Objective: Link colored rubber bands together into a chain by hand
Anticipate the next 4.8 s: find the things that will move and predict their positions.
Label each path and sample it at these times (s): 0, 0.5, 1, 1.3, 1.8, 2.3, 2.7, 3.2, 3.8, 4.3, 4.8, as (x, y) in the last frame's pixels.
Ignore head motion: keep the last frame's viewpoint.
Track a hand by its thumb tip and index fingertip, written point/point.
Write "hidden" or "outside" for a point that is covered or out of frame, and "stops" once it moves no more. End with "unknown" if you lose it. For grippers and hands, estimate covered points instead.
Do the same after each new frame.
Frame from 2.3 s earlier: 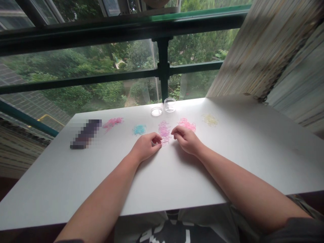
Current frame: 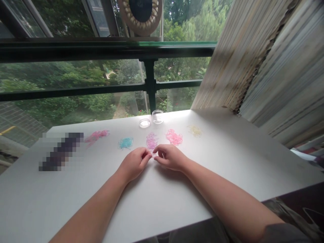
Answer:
pink rubber band: (153, 155) (158, 151) (178, 138) (177, 137) (177, 137) (177, 136) (178, 134) hidden hidden hidden hidden
left hand: (151, 155)/(150, 159) (151, 155)/(151, 159) (150, 157)/(150, 160) (151, 157)/(150, 160) (151, 157)/(149, 161) (151, 157)/(149, 160) (150, 159)/(149, 161) (148, 158)/(148, 157) (150, 158)/(148, 157) (138, 149)/(138, 150) (102, 150)/(95, 148)
right hand: (156, 159)/(154, 156) (162, 151)/(159, 153) (180, 137)/(178, 138) (180, 137)/(177, 138) (180, 137)/(177, 138) (180, 138)/(177, 138) (183, 136)/(177, 136) (177, 136)/(175, 138) (161, 158)/(160, 158) stops

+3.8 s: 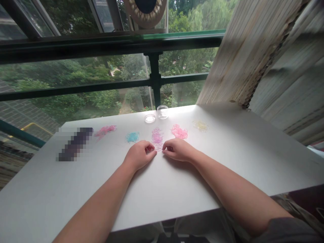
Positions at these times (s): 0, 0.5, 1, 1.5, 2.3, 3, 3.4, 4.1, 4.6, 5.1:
purple rubber band: hidden hidden hidden hidden (99, 138) (155, 145) (161, 145) stops
left hand: (154, 151)/(153, 150) (143, 142)/(143, 144) (109, 143)/(103, 142) (106, 144)/(93, 141) (106, 141)/(103, 139) (155, 146)/(153, 145) (161, 146)/(158, 146) stops

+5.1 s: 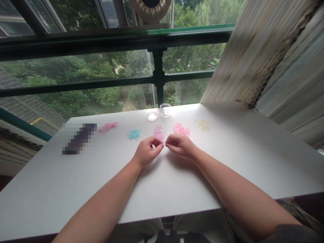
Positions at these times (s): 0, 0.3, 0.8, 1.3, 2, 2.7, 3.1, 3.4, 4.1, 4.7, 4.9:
purple rubber band: (165, 144) (164, 144) (162, 143) (155, 139) (156, 139) hidden hidden hidden hidden hidden hidden
left hand: (162, 145)/(162, 146) (162, 145)/(162, 145) (161, 145)/(161, 145) (154, 141)/(155, 140) (155, 141)/(157, 140) (146, 136)/(148, 131) (109, 131)/(111, 129) (106, 135)/(107, 133) (108, 138)/(101, 131) (108, 138)/(101, 133) (107, 138)/(100, 135)
right hand: (168, 146)/(168, 147) (169, 146)/(169, 147) (169, 146)/(167, 145) (169, 146)/(168, 147) (169, 145)/(168, 146) (171, 143)/(178, 144) (176, 150)/(180, 146) (177, 152)/(181, 148) (176, 151)/(182, 147) stops

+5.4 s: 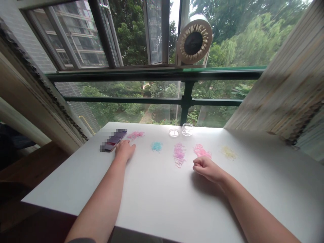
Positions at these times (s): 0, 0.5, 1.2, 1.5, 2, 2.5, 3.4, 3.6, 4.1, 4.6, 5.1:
purple rubber band: hidden hidden hidden hidden hidden hidden (132, 137) (133, 136) (175, 153) (186, 165) (186, 165)
left hand: (134, 145)/(129, 141) (135, 142)/(134, 140) (133, 143)/(132, 140) (133, 143)/(132, 143) (136, 141)/(134, 141) (132, 140)/(133, 140) (131, 138)/(131, 138) (133, 138)/(132, 137) (174, 155)/(173, 153) (184, 167)/(181, 166) (184, 167)/(182, 165)
right hand: (195, 170)/(204, 168) (195, 170)/(203, 169) (195, 171)/(203, 169) (195, 171)/(203, 169) (195, 171)/(203, 169) (195, 171)/(203, 169) (195, 171)/(203, 169) (195, 170)/(203, 169) (189, 165)/(194, 166) (186, 165)/(187, 164) (187, 166)/(188, 166)

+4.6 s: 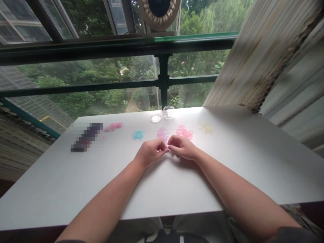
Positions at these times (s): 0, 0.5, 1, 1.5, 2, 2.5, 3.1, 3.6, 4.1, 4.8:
purple rubber band: (168, 148) (168, 148) (167, 147) (166, 148) (166, 149) (166, 148) (158, 143) (159, 143) stops
left hand: (167, 151)/(164, 150) (166, 151)/(164, 149) (163, 149)/(165, 148) (163, 150)/(165, 151) (163, 150)/(165, 151) (163, 149)/(164, 151) (157, 144)/(158, 146) (158, 145)/(159, 146) (159, 144)/(159, 144) (157, 144)/(160, 142)

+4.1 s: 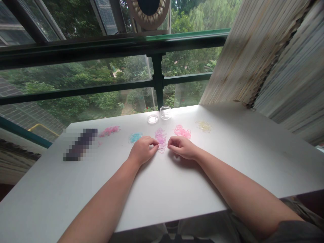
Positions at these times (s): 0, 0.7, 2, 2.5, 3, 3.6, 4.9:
pinkish-purple rubber band: hidden hidden hidden hidden hidden (103, 145) (165, 148)
left hand: (158, 146)/(158, 146) (156, 147)/(159, 144) (151, 145)/(155, 142) (148, 142)/(151, 139) (99, 150)/(93, 143) (103, 147)/(101, 144) (164, 149)/(161, 148)
right hand: (169, 149)/(170, 149) (171, 148)/(168, 148) (172, 146)/(164, 140) (172, 146)/(165, 137) (169, 149)/(172, 150) (169, 149)/(171, 150) (168, 150)/(168, 149)

